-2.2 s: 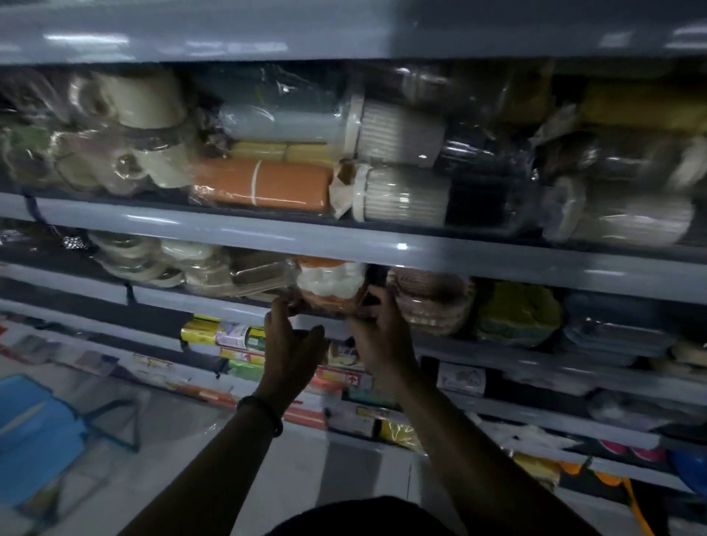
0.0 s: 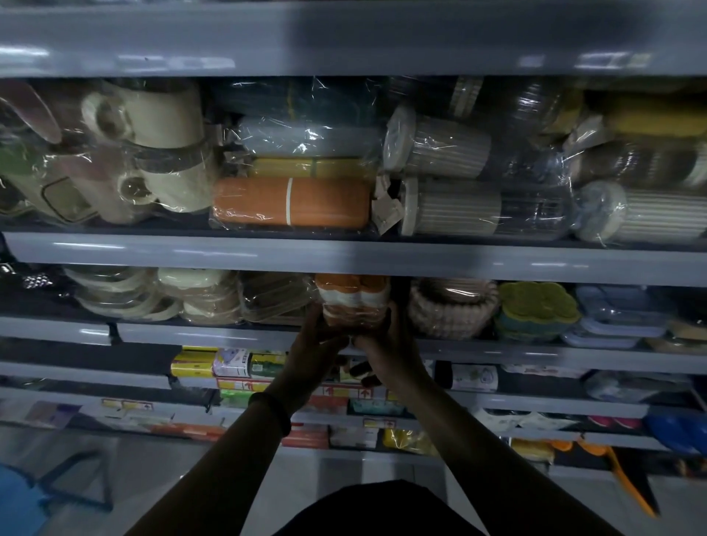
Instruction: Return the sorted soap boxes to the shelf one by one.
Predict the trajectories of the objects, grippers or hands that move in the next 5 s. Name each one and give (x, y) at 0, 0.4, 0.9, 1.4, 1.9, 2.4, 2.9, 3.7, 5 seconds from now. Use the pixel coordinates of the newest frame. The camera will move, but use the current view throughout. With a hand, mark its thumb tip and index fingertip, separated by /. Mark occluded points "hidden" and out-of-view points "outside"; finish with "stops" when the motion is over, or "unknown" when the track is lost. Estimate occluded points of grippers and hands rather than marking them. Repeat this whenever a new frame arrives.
orange and white soap box stack: (352, 301) (353, 301) (372, 302) stops
translucent brown soap box stack: (276, 297) (276, 297) (276, 297) (276, 297) (278, 299) (278, 299) (275, 299) (293, 300) (291, 299)
left hand: (341, 337)/(341, 314) (353, 332)/(344, 309) (365, 339)/(351, 315) (296, 357)/(272, 329) (283, 350)/(255, 295) (283, 337)/(245, 283) (275, 343)/(254, 294) (280, 342)/(268, 299) (189, 310)/(170, 268)
right hand: (353, 331)/(366, 306) (354, 340)/(375, 312) (364, 340)/(380, 319) (294, 362)/(298, 330) (283, 336)/(315, 291) (277, 330)/(315, 292) (272, 330)/(306, 298) (284, 328)/(294, 316) (222, 315)/(239, 287)

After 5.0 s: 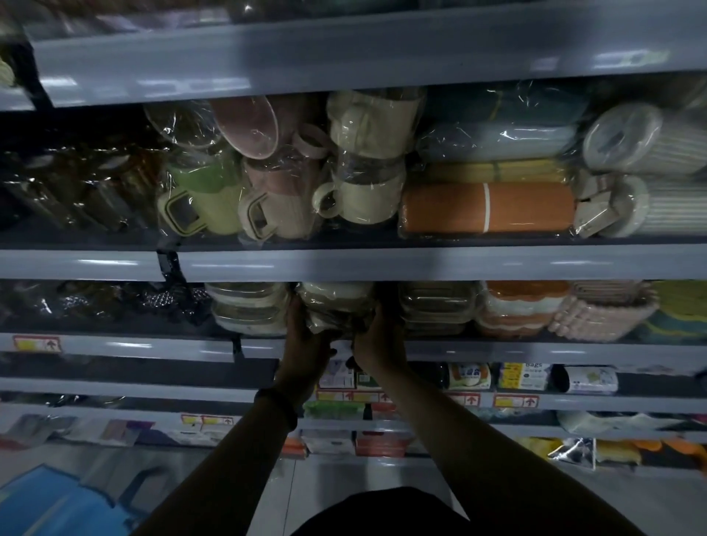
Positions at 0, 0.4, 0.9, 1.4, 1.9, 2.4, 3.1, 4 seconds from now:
cream wrapped soap box stack: (336, 306) (335, 308) (335, 309) (338, 307) (339, 308) (340, 309) (352, 308) (358, 306)
left hand: (345, 324)/(318, 281) (344, 337)/(314, 295) (345, 337)/(318, 305) (357, 319)/(311, 281) (357, 325)/(312, 287) (352, 337)/(317, 297) (355, 338)/(332, 303) (357, 316)/(320, 286)
right hand: (361, 327)/(370, 297) (365, 318)/(370, 304) (355, 312)/(368, 297) (348, 321)/(367, 284) (341, 325)/(365, 295) (354, 332)/(362, 313) (353, 320)/(358, 316) (362, 348)/(375, 330)

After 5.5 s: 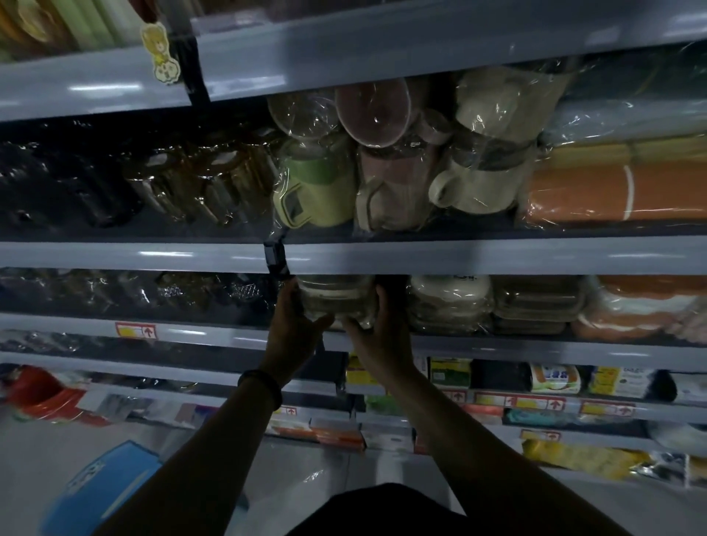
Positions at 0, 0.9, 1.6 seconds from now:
white and gray soap box stack: (336, 300) (340, 300) (359, 302)
left hand: (331, 317)/(312, 284) (332, 306)/(324, 280) (354, 317)/(339, 283)
right hand: (343, 313)/(374, 278) (339, 323)/(373, 290) (350, 331)/(378, 288)

